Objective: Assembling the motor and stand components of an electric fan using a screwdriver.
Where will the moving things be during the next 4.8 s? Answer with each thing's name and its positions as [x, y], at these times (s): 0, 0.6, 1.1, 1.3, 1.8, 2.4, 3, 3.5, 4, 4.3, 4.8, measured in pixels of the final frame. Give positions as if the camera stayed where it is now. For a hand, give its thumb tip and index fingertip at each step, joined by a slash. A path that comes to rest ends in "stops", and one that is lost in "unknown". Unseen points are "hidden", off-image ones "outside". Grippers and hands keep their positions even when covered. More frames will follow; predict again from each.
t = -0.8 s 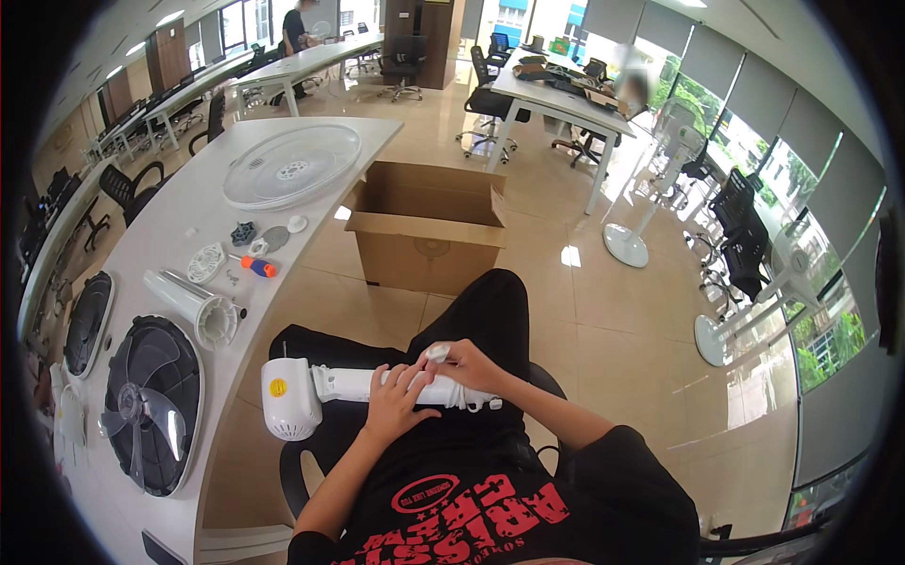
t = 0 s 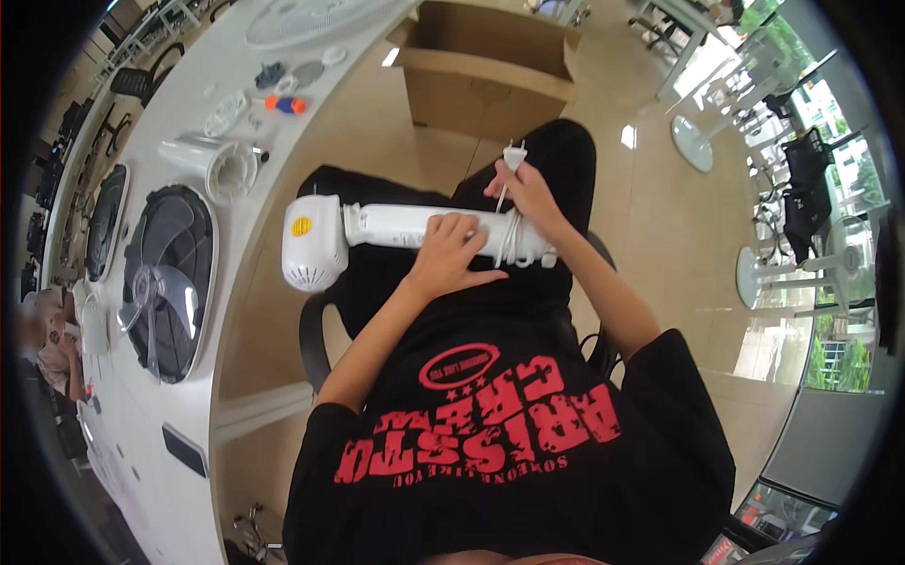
white fan motor and neck assembly with cord: [396, 226] [394, 234] [390, 232] [391, 231] [386, 234] [380, 236] [383, 240] [389, 242] stops
left hand: [499, 276]/[483, 237] [500, 283]/[492, 274] [499, 273]/[493, 265] [499, 268]/[493, 263] [491, 268]/[486, 267] [493, 279]/[482, 274] [495, 287]/[487, 274] [492, 273]/[487, 255] [502, 315]/[493, 301] [515, 322]/[502, 299] [501, 308]/[492, 290]
right hand: [496, 163]/[493, 178] [487, 187]/[492, 190] [524, 211]/[506, 210] [527, 230]/[513, 223] [509, 258]/[508, 242] [500, 261]/[504, 247] [498, 259]/[492, 242] [504, 265]/[494, 239] [509, 252]/[491, 228] [509, 237]/[491, 226] [511, 273]/[490, 227]

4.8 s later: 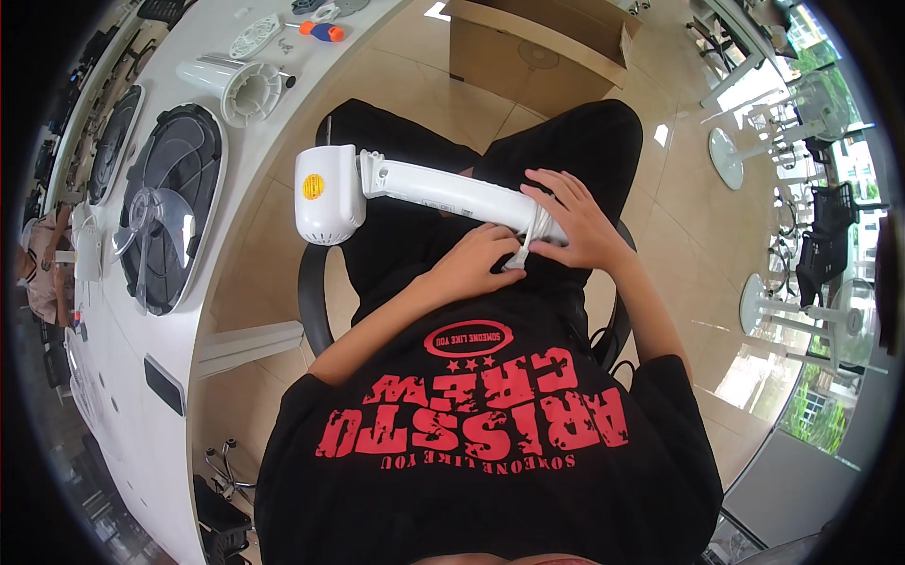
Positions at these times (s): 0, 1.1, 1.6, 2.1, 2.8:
white fan motor and neck assembly with cord: [416, 185] [422, 157] [425, 161] [420, 189] [411, 132]
left hand: [519, 277]/[512, 256] [534, 234]/[518, 218] [452, 179]/[466, 180] [400, 161]/[406, 166] [442, 120]/[421, 75]
right hand: [537, 242]/[525, 189] [558, 222]/[538, 156] [555, 228]/[539, 158] [556, 269]/[549, 188] [575, 301]/[549, 206]

